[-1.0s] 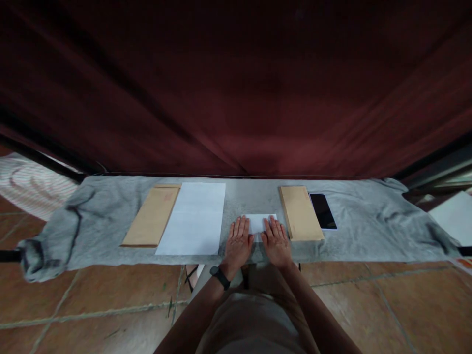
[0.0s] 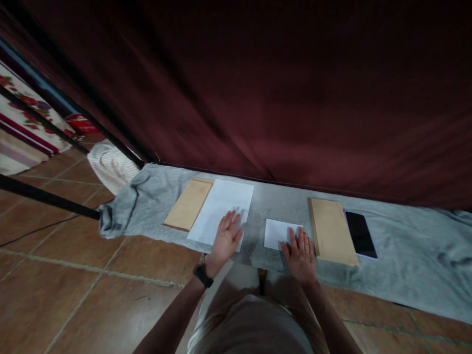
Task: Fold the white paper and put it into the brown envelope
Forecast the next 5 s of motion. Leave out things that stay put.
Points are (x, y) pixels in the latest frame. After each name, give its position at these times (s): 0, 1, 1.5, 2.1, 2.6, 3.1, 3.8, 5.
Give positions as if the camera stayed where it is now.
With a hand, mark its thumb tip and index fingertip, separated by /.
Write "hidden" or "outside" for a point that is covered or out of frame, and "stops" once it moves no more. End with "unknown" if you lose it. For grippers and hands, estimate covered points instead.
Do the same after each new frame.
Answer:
brown envelope: (189, 205) (165, 198) (219, 208) (213, 208) stops
left hand: (240, 229)/(241, 215) (158, 200)/(152, 203) (220, 216)/(217, 217) unknown

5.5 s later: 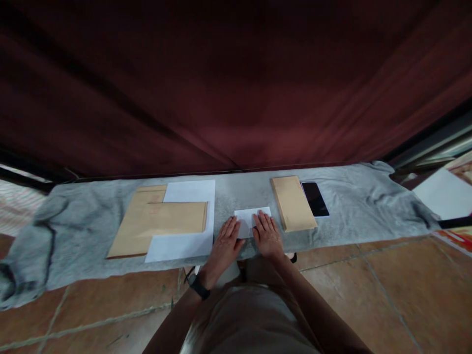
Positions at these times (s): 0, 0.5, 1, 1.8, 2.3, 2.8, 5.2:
brown envelope: (173, 218) (176, 218) (177, 220) (178, 226) (182, 226) (214, 225) (270, 283)
left hand: (243, 240)/(242, 223) (183, 237)/(189, 205) (182, 239)/(191, 206) (186, 244)/(187, 211) (189, 249)/(184, 207) (219, 243)/(220, 210) (231, 263)/(249, 229)
right hand: (255, 230)/(255, 216) (256, 230)/(255, 217) (256, 231)/(255, 218) (205, 223)/(203, 224) (204, 226)/(206, 227) (248, 226)/(244, 224) unknown

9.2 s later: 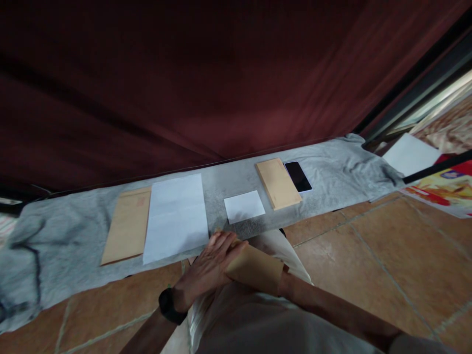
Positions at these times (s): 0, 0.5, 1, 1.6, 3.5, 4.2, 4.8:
brown envelope: (244, 264) (246, 259) (217, 240) (186, 238) (198, 250) (199, 235) (196, 234)
brown envelope: (128, 225) (128, 225) (128, 225) (128, 225) hidden (141, 229) (141, 229)
left hand: (231, 267)/(247, 245) (238, 275)/(254, 250) (212, 253)/(223, 224) (188, 255)/(187, 220) unknown

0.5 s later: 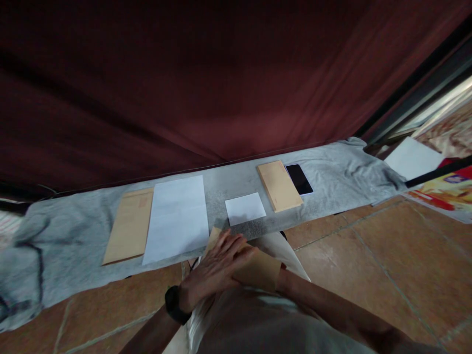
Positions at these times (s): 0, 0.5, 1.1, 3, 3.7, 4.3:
brown envelope: (246, 262) (218, 242) (188, 239) (199, 252) (200, 237) (198, 235)
brown envelope: (129, 225) (129, 225) (129, 225) hidden (143, 229) (143, 229)
left hand: (238, 277)/(255, 252) (213, 254)/(225, 226) (189, 257)/(189, 221) unknown

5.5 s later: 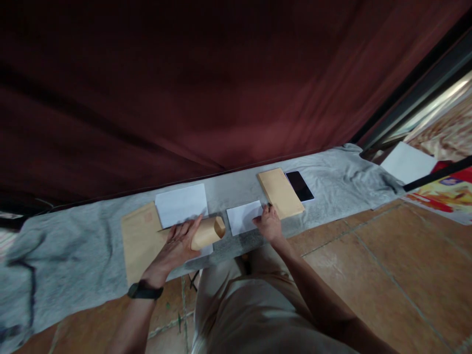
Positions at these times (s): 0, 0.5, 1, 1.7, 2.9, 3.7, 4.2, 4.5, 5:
folded white paper: (246, 217) (245, 216) (249, 219) (249, 216) (236, 222) (240, 218) (249, 215) (254, 213) hidden
brown envelope: (195, 234) (197, 234) (196, 232) (197, 232) (193, 233) (211, 229) (221, 215) (227, 207) (238, 201)
left hand: (196, 247)/(200, 217) (197, 249)/(201, 216) (197, 248)/(200, 215) (201, 247)/(201, 214) (203, 244)/(205, 216) (218, 241)/(220, 212) (225, 237)/(220, 211) (234, 231)/(222, 222) (238, 223)/(226, 212)
right hand: (256, 219)/(264, 208) (257, 218)/(256, 216) (260, 221)/(258, 219) (262, 218)/(259, 214) (248, 226)/(245, 227) (236, 225)/(233, 229) (240, 217)/(240, 224) (246, 213)/(244, 220) (248, 216)/(246, 221)

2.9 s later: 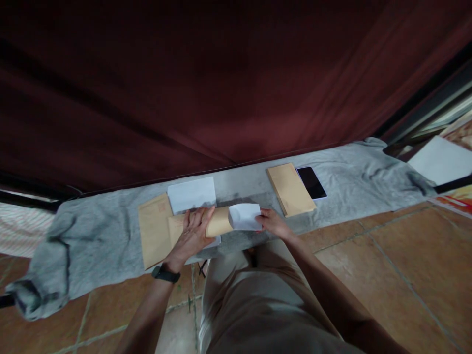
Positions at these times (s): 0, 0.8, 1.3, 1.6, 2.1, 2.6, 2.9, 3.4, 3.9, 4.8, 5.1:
folded white paper: (243, 216) (246, 213) (253, 210) (258, 209) hidden hidden hidden hidden hidden hidden hidden
brown envelope: (202, 224) (219, 222) (229, 209) (235, 201) (246, 195) (244, 196) (246, 198) (245, 197) (248, 196) (250, 202) (249, 200)
left hand: (212, 235)/(213, 208) (226, 234)/(228, 205) (233, 230)/(228, 205) (241, 225)/(230, 215) (246, 217)/(235, 206) (243, 216)/(234, 206) (247, 222)/(237, 207) (245, 220)/(235, 208) (245, 216)/(240, 217) (242, 221)/(239, 218) (250, 212)/(251, 203)
right hand: (256, 221)/(252, 221) (244, 220)/(241, 223) (248, 212)/(248, 218) (254, 208)/(252, 214) (256, 211)/(254, 216) unknown

